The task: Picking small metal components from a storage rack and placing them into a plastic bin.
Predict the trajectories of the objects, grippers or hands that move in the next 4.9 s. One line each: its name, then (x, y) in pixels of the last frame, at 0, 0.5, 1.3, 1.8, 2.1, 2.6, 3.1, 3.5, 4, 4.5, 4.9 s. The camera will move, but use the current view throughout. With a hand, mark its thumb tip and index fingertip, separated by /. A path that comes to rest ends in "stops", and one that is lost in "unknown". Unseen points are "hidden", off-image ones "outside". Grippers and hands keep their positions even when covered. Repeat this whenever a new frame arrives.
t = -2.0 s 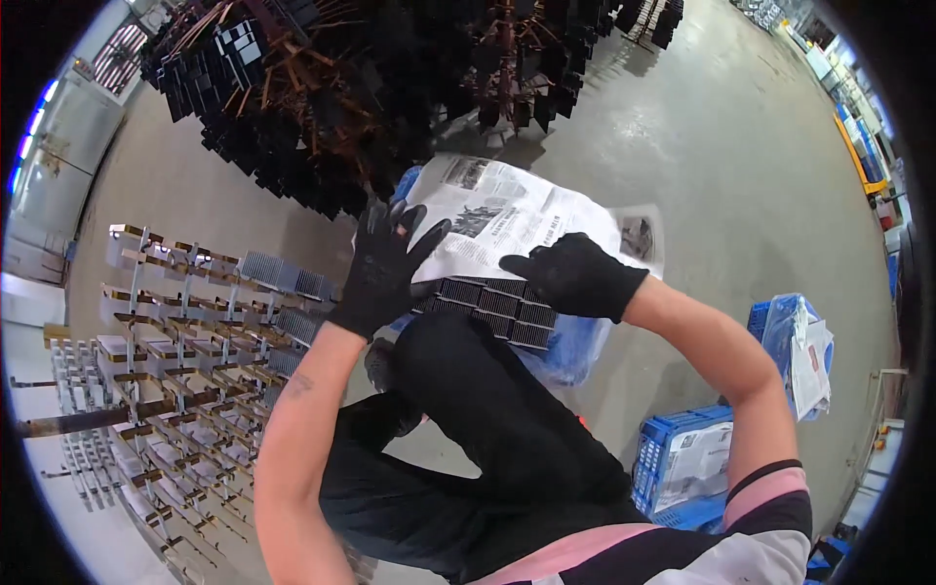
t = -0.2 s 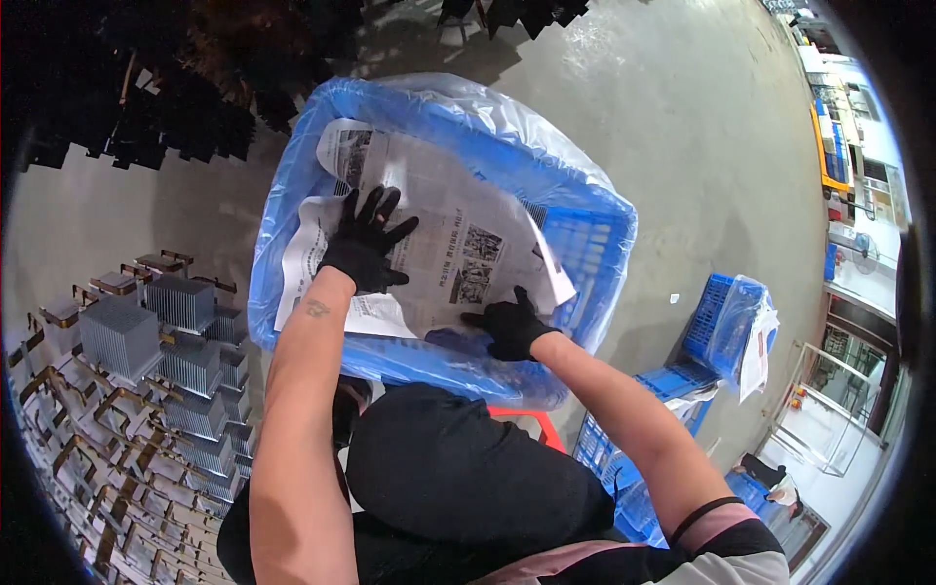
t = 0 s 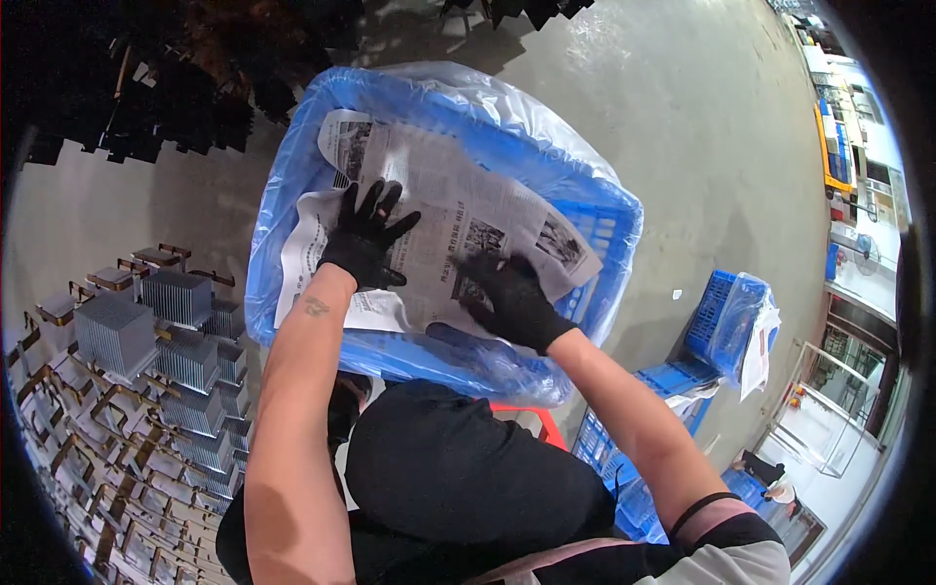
newspaper sheet: (439, 231) (435, 236) (423, 247) (430, 240) (419, 232) (432, 226) (369, 191) stops
finned aluminum heat sink: hidden hidden hidden hidden hidden hidden hidden hidden (237, 531) (227, 494) (224, 493)
left hand: (401, 278)/(417, 212) (393, 284)/(416, 219) (368, 216)/(394, 154) (368, 286)/(391, 233) (336, 263)/(354, 225) (355, 264)/(379, 230) (405, 250)/(407, 225) (248, 496)/(215, 470) (278, 526)/(282, 519) (230, 494)/(237, 496) (226, 490)/(237, 496)
right hand: (471, 307)/(454, 273) (482, 227)/(494, 192) (470, 227)/(493, 174) (485, 240)/(502, 184) (481, 339)/(458, 285) (482, 326)/(465, 289) (497, 307)/(487, 279) (470, 304)/(459, 275) (429, 306)/(413, 277) (514, 243)/(494, 225) (505, 232)/(487, 221)

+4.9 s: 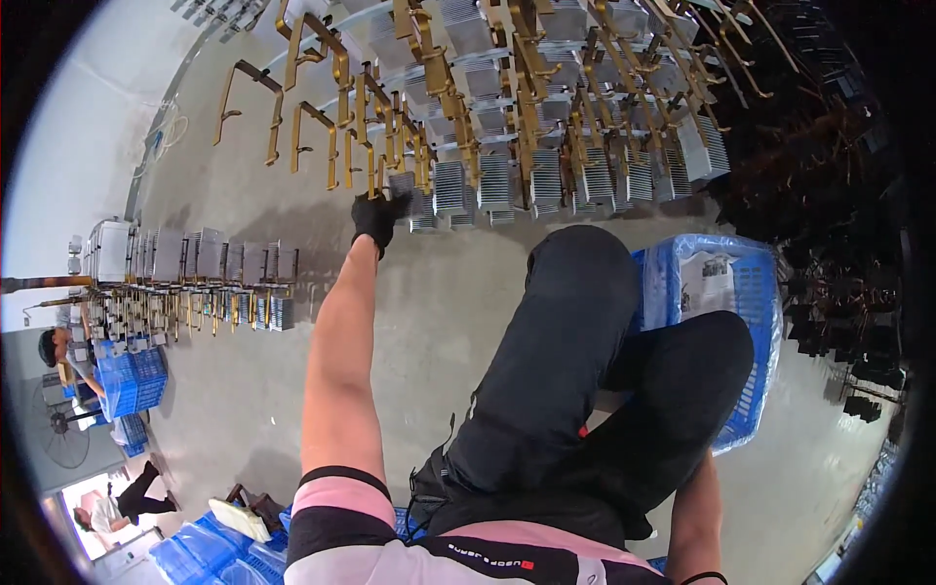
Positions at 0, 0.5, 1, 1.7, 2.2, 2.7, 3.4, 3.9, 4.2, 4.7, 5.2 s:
finned aluminum heat sink: (401, 187) (388, 179) (372, 266) (793, 310) (726, 278) hidden hidden hidden hidden hidden hidden
left hand: (404, 191)/(388, 202) (393, 192)/(354, 195) (363, 270)/(347, 264) (685, 354)/(726, 288) (589, 273)/(591, 226) (635, 278)/(624, 252) (531, 250)/(507, 224) (388, 278)/(367, 272) (375, 266)/(356, 260) (370, 243)/(361, 246) (455, 194)/(436, 197)
right hand: (684, 380)/(678, 367) (676, 358)/(661, 348) (729, 350)/(734, 335) (762, 326)/(788, 303) (716, 293)/(733, 279) (640, 182)/(637, 131) (711, 242)/(714, 216) (676, 226)/(674, 200) (654, 257)/(647, 230) (646, 269)/(640, 240) (644, 265)/(638, 239)

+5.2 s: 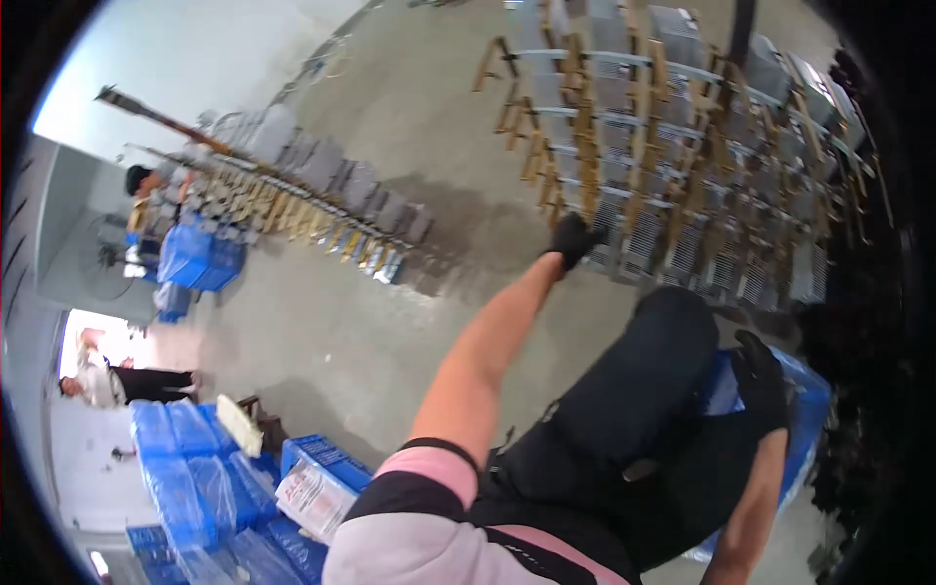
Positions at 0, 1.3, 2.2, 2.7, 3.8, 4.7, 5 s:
finned aluminum heat sink: (603, 224) (560, 267) (828, 350) (823, 384) (756, 428) (786, 398) (783, 394)
left hand: (610, 235)/(591, 231) (560, 283)/(540, 268) (692, 360)/(701, 313) (667, 325)/(668, 280) (635, 306)/(642, 268) (671, 339)/(674, 285) (635, 310)/(631, 268)
right hand: (738, 358)/(741, 335) (752, 345)/(758, 317) (820, 394)/(833, 367) (810, 413)/(827, 399) (743, 438)/(759, 431) (769, 404)/(787, 392) (764, 406)/(779, 391)

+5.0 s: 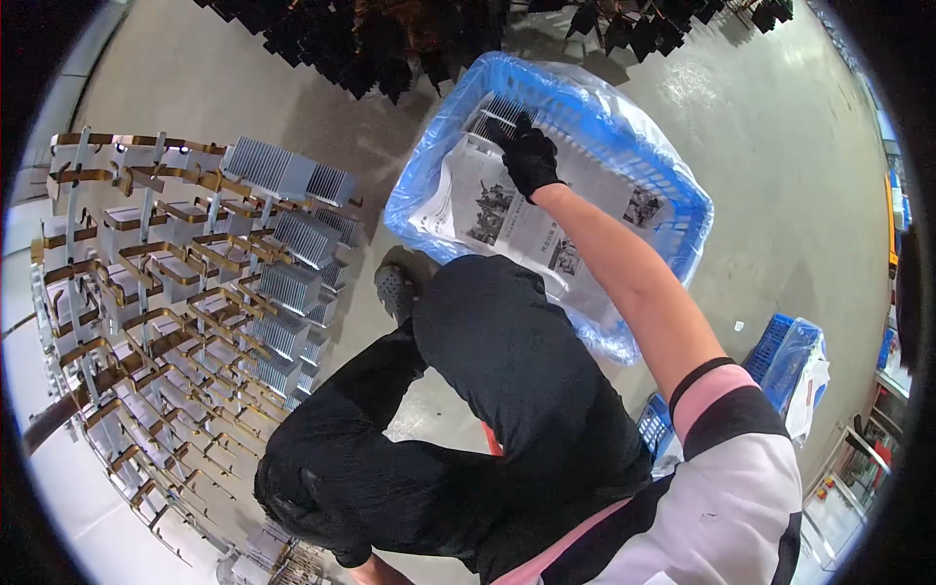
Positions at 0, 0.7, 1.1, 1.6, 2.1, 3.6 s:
finned aluminum heat sink: (275, 373) (275, 373) (275, 373) (288, 328) (288, 323) (555, 145)
left hand: (309, 480)/(277, 468) (320, 459)/(295, 449) (303, 420)/(308, 424) (293, 349)/(291, 358) (297, 338)/(297, 356) (318, 462)/(281, 458)
right hand: (508, 151)/(493, 125) (547, 138)/(522, 105) (484, 137)/(467, 104) (363, 370)/(322, 354) (367, 355)/(326, 334) (564, 168)/(572, 147)

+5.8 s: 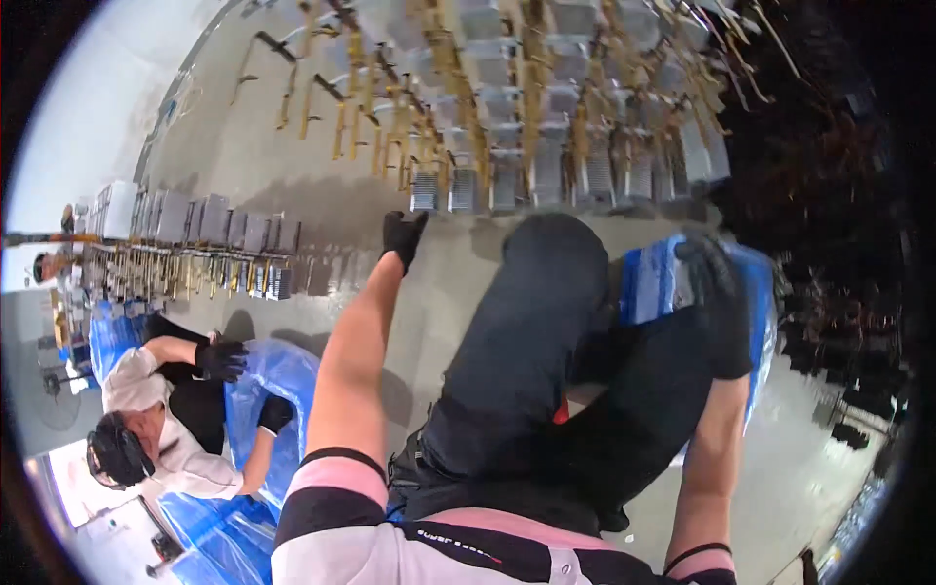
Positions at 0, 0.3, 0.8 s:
left hand: (421, 213)/(404, 220) (450, 201)/(433, 198) (452, 203)/(426, 193)
right hand: (696, 273)/(692, 240) (686, 285)/(678, 256) (686, 272)/(679, 248)

